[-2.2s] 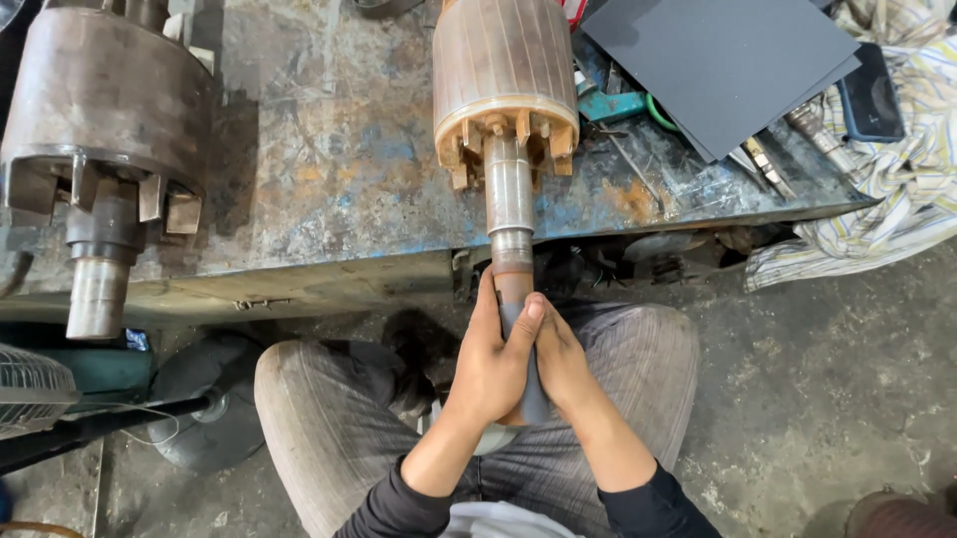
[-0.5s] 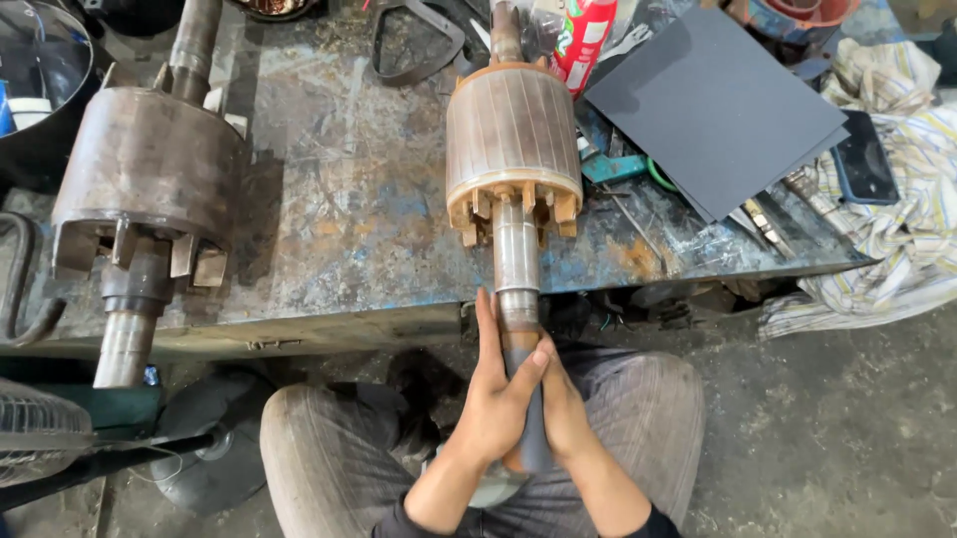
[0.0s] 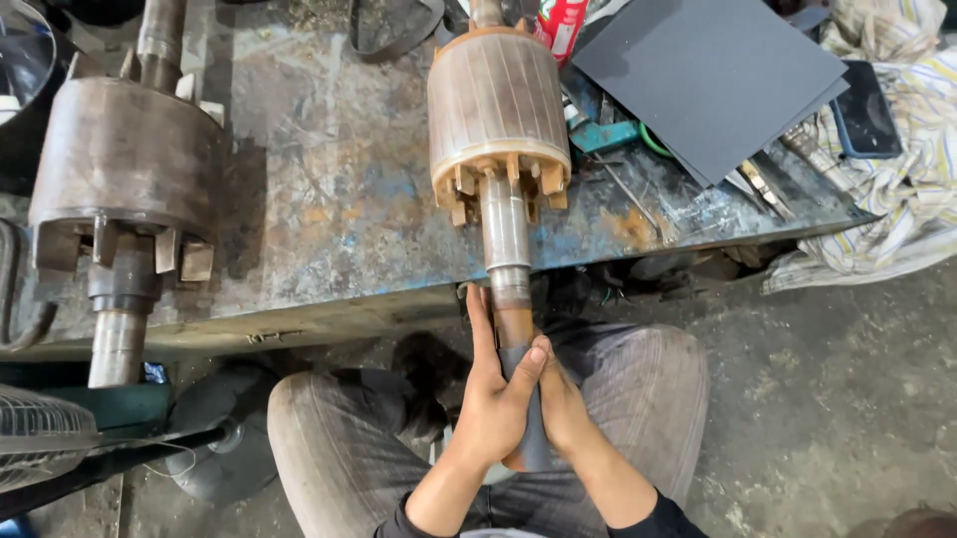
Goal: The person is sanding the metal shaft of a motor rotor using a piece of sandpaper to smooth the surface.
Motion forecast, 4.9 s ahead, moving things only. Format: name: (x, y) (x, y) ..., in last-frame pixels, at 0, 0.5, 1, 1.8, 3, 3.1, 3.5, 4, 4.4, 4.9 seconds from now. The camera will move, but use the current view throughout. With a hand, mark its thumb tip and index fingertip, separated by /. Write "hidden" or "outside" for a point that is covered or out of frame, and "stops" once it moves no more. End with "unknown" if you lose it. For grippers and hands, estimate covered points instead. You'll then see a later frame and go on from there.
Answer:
motor rotor with copper-coloured finned ends: (501, 155) (504, 155) (505, 153) (502, 153) (474, 157) stops
small curled piece of grey sandpaper: (528, 418) (534, 414) (550, 423) (518, 355) (493, 337) (488, 371) (492, 375) (485, 377) (486, 369) (493, 372)
left hand: (544, 345)/(467, 285) (549, 349)/(476, 280) (529, 360)/(521, 301) (496, 261)/(509, 244) (512, 336)/(459, 281) (512, 322)/(442, 278) (536, 309)/(481, 283) (522, 330)/(506, 328) (478, 338)/(504, 324) (522, 331)/(494, 337)
right hand: (536, 333)/(519, 331) (539, 340)/(516, 351) (543, 353)/(554, 375) (513, 312)/(493, 324) (466, 323)/(466, 338) (464, 328)/(462, 342) (483, 342)/(466, 333) (500, 379)/(503, 351) (530, 224)/(522, 201) (456, 127)/(458, 71)

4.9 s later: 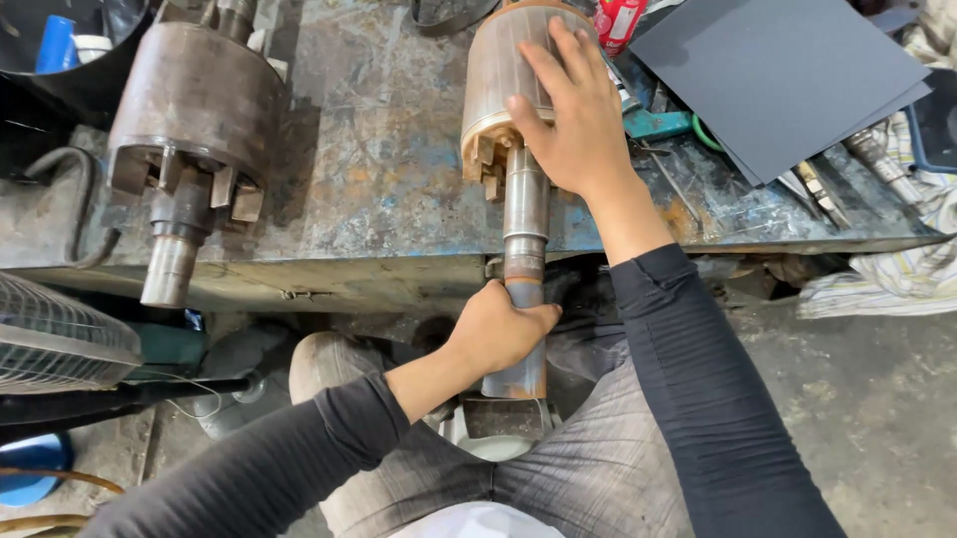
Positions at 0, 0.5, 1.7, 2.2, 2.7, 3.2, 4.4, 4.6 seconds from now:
motor rotor with copper-coloured finned ends: (526, 129) (531, 125) (535, 127) (545, 128) stops
small curled piece of grey sandpaper: (520, 347) (527, 348) (526, 351) (535, 344) (528, 342) (527, 339) (540, 307) (534, 307)
left hand: (554, 309)/(525, 313) (560, 317)/(543, 301) (571, 309)/(530, 312) (524, 292)/(540, 299) (527, 299)/(532, 310) (506, 296)/(514, 312) (579, 318)/(530, 310) (561, 326)/(533, 310)
right hand: (514, 99)/(523, 45) (556, 123)/(559, 67) (580, 131)/(583, 78) (595, 140)/(605, 88) (538, 316)/(528, 297) (511, 327)/(530, 299) (570, 374)/(590, 370) (604, 153)/(595, 130)

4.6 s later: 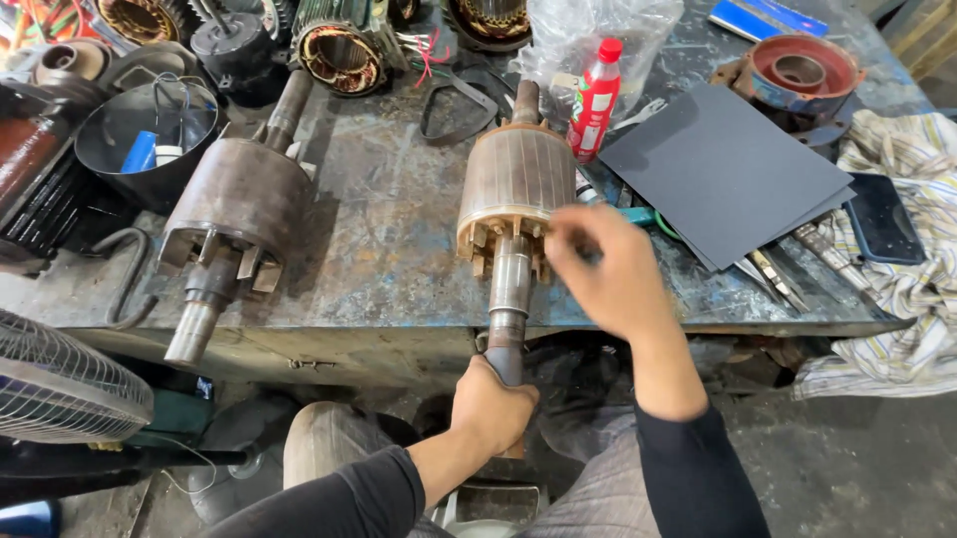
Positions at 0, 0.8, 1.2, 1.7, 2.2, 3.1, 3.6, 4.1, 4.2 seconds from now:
motor rotor with copper-coloured finned ends: (516, 218) (490, 217) (472, 216) (489, 217) (513, 218) (521, 215) (517, 215) (535, 218) (537, 218)
small curled piece of grey sandpaper: (505, 374) (483, 404) (460, 403) (483, 402) (518, 383) (538, 402) (529, 406) (559, 386) (560, 383)
left hand: (528, 392)/(506, 377) (513, 393)/(494, 382) (482, 389)/(491, 376) (498, 377)/(510, 374) (540, 392)/(525, 382) (567, 384)/(543, 381) (539, 392)/(551, 378) (585, 387)/(567, 381) (580, 391)/(565, 380)
right hand: (543, 239)/(546, 222) (484, 152)/(492, 125) (443, 161)/(459, 129) (479, 156)/(488, 127) (511, 135)/(538, 130) (518, 140)/(542, 126) (517, 142)/(540, 128) (550, 138)/(567, 130) (554, 140)/(572, 130)

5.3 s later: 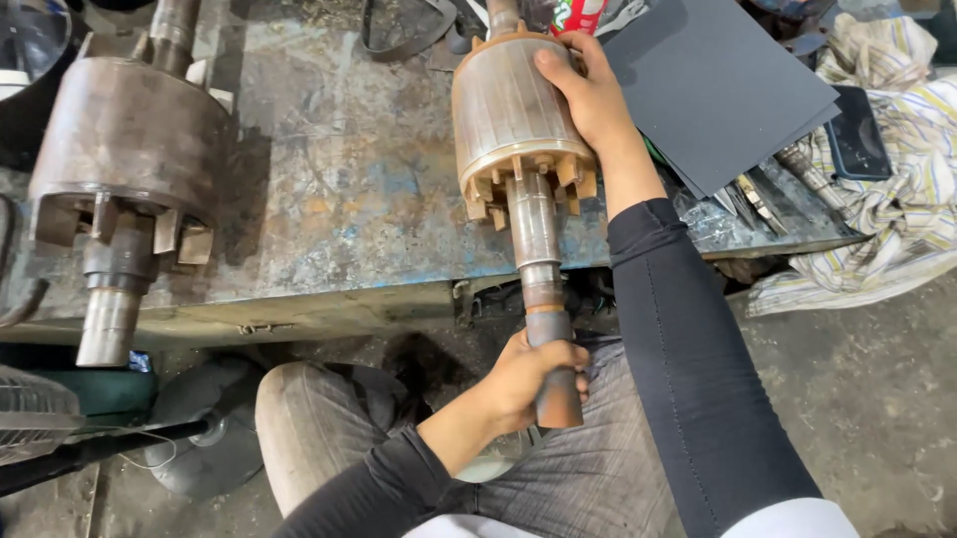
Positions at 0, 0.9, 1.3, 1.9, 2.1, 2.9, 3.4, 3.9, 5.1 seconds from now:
small curled piece of grey sandpaper: (555, 369) (550, 384) (557, 399) (561, 363) (560, 344) (564, 364) stops
left hand: (586, 355)/(576, 356) (557, 374)/(566, 353) (589, 378)/(572, 379) (565, 346)/(573, 334) (590, 336)/(566, 337) (589, 337)/(587, 341) (604, 320)/(591, 327) (631, 345)/(609, 332) (571, 295)/(534, 286)
right hand: (543, 60)/(549, 43) (537, 62)/(548, 24) (540, 60)/(545, 26) (556, 63)/(557, 34) (561, 61)/(560, 30) (566, 59)/(563, 42) (551, 309)/(556, 294) (520, 313)/(519, 320) (556, 244)/(538, 269)

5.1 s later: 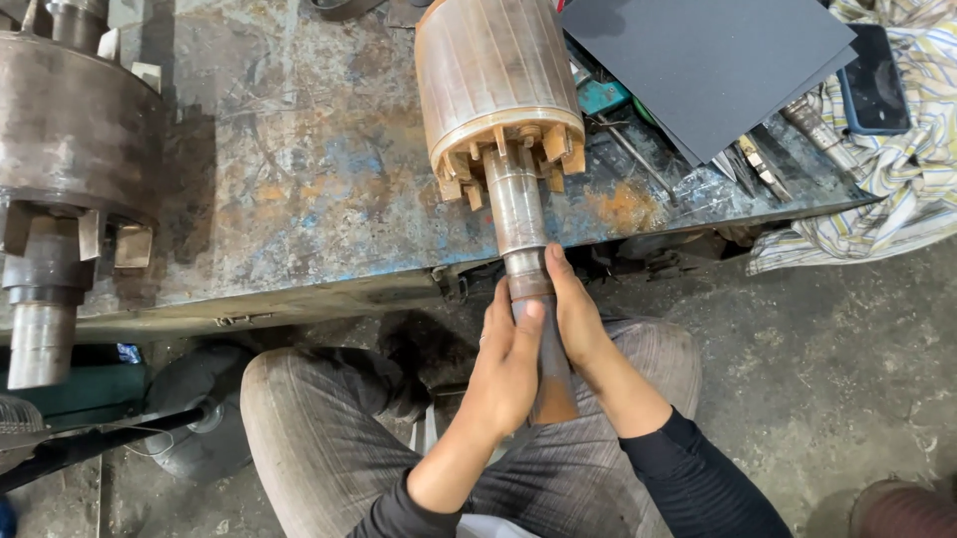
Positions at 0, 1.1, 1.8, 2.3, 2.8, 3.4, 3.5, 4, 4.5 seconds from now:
motor rotor with copper-coloured finned ends: (504, 126) (481, 131) (444, 132) (414, 138) (389, 140) (367, 148) (370, 148) (351, 151) (373, 146)
small curled piece of grey sandpaper: (546, 362) (524, 361) (481, 363) (442, 375) (422, 379) (416, 382) (419, 383) (403, 386) (421, 377)
left hand: (539, 290)/(506, 275) (551, 339)/(500, 299) (505, 354)/(474, 308) (484, 366)/(469, 335) (456, 351)/(446, 346) (451, 360)/(428, 337) (451, 366)/(431, 336) (411, 379)/(429, 342) (434, 354)/(448, 333)
right hand: (522, 231)/(511, 253) (534, 261)/(510, 286) (483, 252)/(474, 293) (436, 265)/(447, 325) (399, 240)/(442, 273) (308, 73)/(293, 31) (311, 73)/(298, 36) (299, 79)/(285, 43) (353, 50)/outside

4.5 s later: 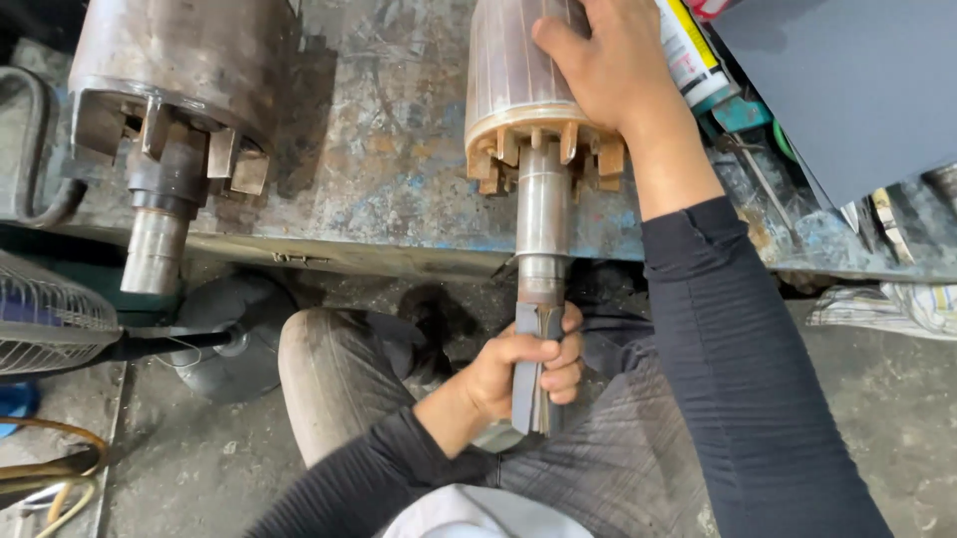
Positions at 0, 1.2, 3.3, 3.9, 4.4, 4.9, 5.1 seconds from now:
motor rotor with copper-coloured finned ends: (543, 126) (553, 123) (557, 126) (567, 121) (555, 125) (594, 117) (618, 115)
small curled piece of grey sandpaper: (534, 371) (555, 368) (556, 379) (561, 380) (571, 380) (595, 389) (613, 425)
left hand: (555, 351)/(565, 331) (523, 355)/(556, 328) (588, 343)/(572, 346) (598, 352)/(582, 343) (530, 359)/(557, 340) (630, 351)/(607, 341) (642, 391)/(617, 379)
right hand: (541, 19)/outside (569, 23)/outside unknown

